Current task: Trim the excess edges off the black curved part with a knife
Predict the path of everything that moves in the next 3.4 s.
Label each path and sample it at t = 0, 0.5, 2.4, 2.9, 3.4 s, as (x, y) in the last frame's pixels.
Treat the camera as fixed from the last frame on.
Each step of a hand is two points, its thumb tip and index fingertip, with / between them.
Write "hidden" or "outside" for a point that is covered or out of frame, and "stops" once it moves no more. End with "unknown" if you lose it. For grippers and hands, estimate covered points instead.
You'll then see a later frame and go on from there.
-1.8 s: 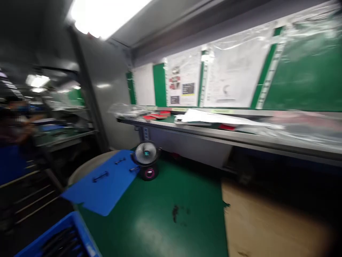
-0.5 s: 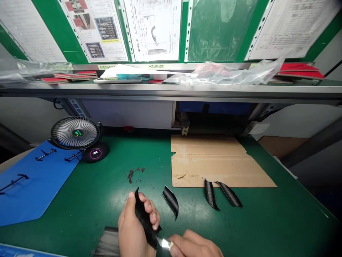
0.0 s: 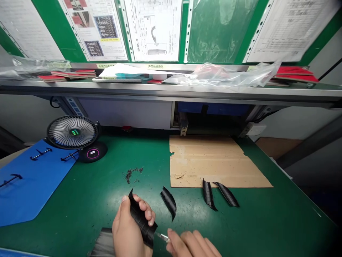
craft knife with cream handle: hidden (171, 235) hidden hidden (200, 219)
black curved plastic part: (142, 219) (153, 221) (157, 193) stops
black curved plastic part: (169, 202) (169, 202) (145, 215) (145, 215) (138, 198)
left hand: (133, 194)/(137, 201) (145, 191)/(146, 194) (133, 182)/(141, 196) (131, 180)/(138, 192) (135, 181)/(138, 185)

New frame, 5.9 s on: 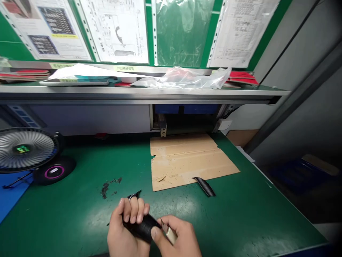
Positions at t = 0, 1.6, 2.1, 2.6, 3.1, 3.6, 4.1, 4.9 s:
craft knife with cream handle: hidden hidden hidden (176, 230) (195, 213) (170, 211) stops
black curved plastic part: hidden (123, 207) (123, 207) (123, 207) (120, 210) (125, 242) outside outside
black curved plastic part: (142, 226) (135, 241) (136, 236) (152, 224) (191, 195) (183, 193) stops
left hand: (125, 198)/(126, 216) (96, 215)/(109, 246) (105, 211)/(113, 244) (137, 195)/(138, 212) (136, 223)/(129, 214) (125, 247)/(131, 246) outside outside

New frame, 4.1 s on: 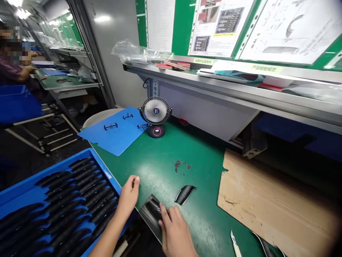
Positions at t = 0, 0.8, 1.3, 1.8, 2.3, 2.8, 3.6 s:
black curved plastic part: (156, 211) (163, 223) (158, 213) (161, 216) (165, 220) (148, 211) (149, 199)
left hand: (140, 177)/(142, 183) (134, 177)/(136, 182) (136, 177)/(138, 182) (135, 179)/(138, 182) (136, 179)/(138, 183) (134, 180)/(137, 183) (132, 178)/(136, 183)

